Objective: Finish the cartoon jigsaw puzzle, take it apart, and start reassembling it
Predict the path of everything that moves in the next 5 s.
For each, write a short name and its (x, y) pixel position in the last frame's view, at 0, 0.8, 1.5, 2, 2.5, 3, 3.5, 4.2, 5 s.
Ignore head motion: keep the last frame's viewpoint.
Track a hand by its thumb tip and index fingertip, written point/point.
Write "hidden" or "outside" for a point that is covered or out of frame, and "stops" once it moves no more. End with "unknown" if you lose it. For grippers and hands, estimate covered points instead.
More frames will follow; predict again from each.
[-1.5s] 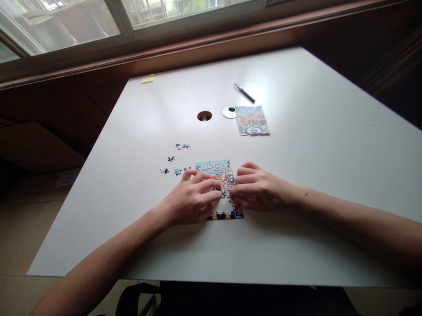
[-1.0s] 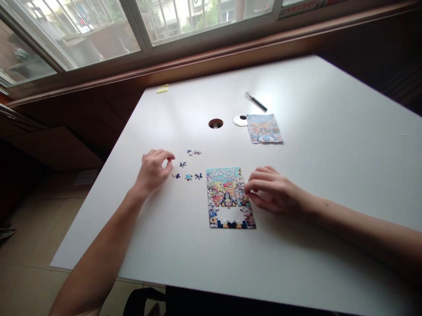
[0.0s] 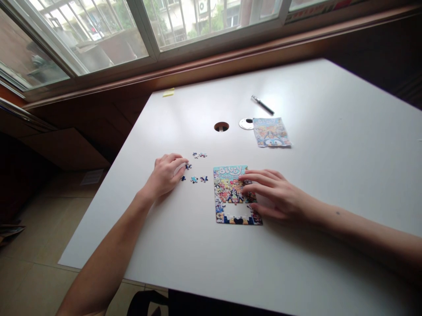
left hand: (184, 168)/(189, 164) (199, 153)/(202, 154) (199, 180)/(198, 175) (197, 181)/(201, 176) (188, 172)/(189, 167) (187, 164)/(191, 158) (175, 172)/(180, 171) (189, 175)/(193, 175) (186, 171)/(189, 170)

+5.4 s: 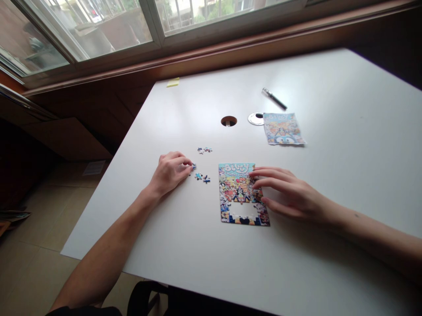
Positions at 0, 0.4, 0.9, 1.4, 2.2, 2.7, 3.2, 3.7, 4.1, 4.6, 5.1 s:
dark blue patterned jigsaw piece: (193, 166) (203, 171) (198, 193) (198, 194) hidden hidden hidden hidden hidden hidden hidden
navy jigsaw piece with white streak: (206, 179) (206, 179) (206, 179) (209, 181) (227, 197) (232, 203) stops
left hand: (191, 167)/(192, 167) (201, 172)/(201, 172) (197, 188)/(198, 187) (204, 180)/(205, 182) (226, 200)/(225, 198) (232, 204)/(229, 203) (233, 204)/(230, 204) (233, 205)/(231, 205) (234, 204)/(227, 207) (233, 204)/(234, 207) (229, 212)/(234, 210)
right hand: (266, 199)/(255, 190) (265, 199)/(255, 191) (265, 199)/(256, 191) (264, 198)/(255, 190) (264, 201)/(254, 193) (262, 205)/(251, 195) (262, 222)/(239, 205) stops

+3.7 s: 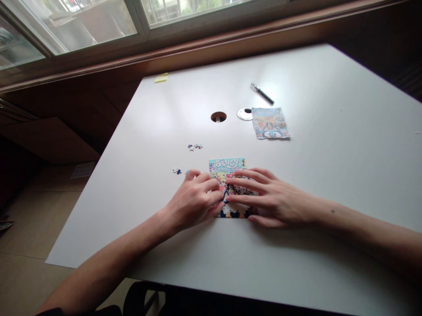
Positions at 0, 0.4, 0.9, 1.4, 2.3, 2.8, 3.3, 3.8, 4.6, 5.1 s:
dark blue patterned jigsaw piece: hidden hidden hidden hidden (188, 191) (190, 188) (193, 188) (190, 201) (193, 193) (199, 191)
left hand: (223, 200)/(221, 200) (224, 199)/(218, 202) (223, 199)/(224, 202) (219, 208)/(224, 205) (185, 190)/(193, 190) (188, 193)/(193, 188) (192, 192)/(193, 189) (190, 189)/(201, 188) (189, 193)/(195, 193) (194, 192)/(198, 192)
right hand: (251, 214)/(228, 200) (250, 214)/(227, 199) (249, 213)/(227, 198) (251, 215)/(227, 200) (254, 204)/(236, 188) (254, 201)/(238, 186) (253, 200)/(238, 184) (253, 199)/(238, 185) (253, 199)/(239, 185) (252, 188)/(242, 179)

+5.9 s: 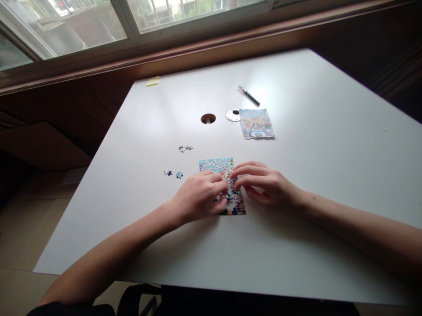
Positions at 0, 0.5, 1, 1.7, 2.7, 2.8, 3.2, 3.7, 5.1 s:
white, pink and blue jigsaw piece: (189, 148) (189, 148) (189, 148) (189, 148) (188, 149) (187, 150) (208, 168) (215, 194) (223, 199)
left hand: (225, 197)/(224, 195) (226, 196)/(227, 195) (227, 197)/(225, 197) (228, 207)/(223, 210) (189, 149)/(190, 150) (188, 150)/(188, 151) (208, 171)/(210, 171) (217, 197)/(217, 191) (222, 200)/(220, 196)
right hand: (246, 186)/(237, 191) (247, 191)/(237, 197) (246, 192)/(234, 199) (242, 197)/(236, 203) (243, 195)/(235, 199) (244, 192)/(234, 195) (247, 184)/(240, 186) (240, 194)/(235, 193) (239, 200)/(229, 199)

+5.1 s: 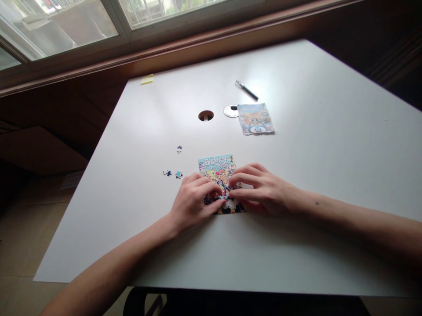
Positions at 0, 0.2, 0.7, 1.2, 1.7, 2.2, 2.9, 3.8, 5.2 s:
left hand: (224, 199)/(221, 195) (224, 200)/(222, 196) (211, 198)/(217, 199) (214, 202)/(219, 202) (213, 204)/(220, 201) (153, 161)/(159, 160) (171, 173)/(179, 168) (162, 174)/(167, 173) (157, 179)/(162, 177)
right hand: (241, 198)/(230, 198) (241, 198)/(230, 198) (242, 197)/(230, 197) (242, 197)/(231, 198) (246, 195)/(229, 197) (250, 189)/(237, 193) (250, 180)/(254, 183) stops

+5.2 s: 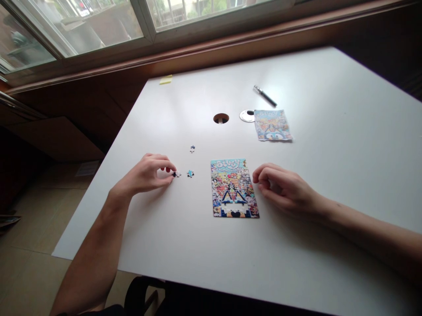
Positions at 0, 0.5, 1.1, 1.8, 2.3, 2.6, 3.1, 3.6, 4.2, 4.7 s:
white and navy jigsaw piece: (193, 148) (193, 148) (192, 151) (196, 162) (205, 177) stops
navy jigsaw piece with pale tabs: (176, 175) (176, 175) (178, 175) (178, 175) (178, 175) (178, 175) (180, 182) (194, 189) (194, 190) (203, 191)
left hand: (170, 175)/(175, 174) (172, 177)/(174, 176) (182, 163)/(192, 158) (192, 162)/(195, 159) (201, 176)/(205, 173) (175, 167)/(179, 167) (176, 182)/(178, 183) (188, 189)/(191, 190) (194, 193)/(194, 191) (201, 191)/(199, 190)

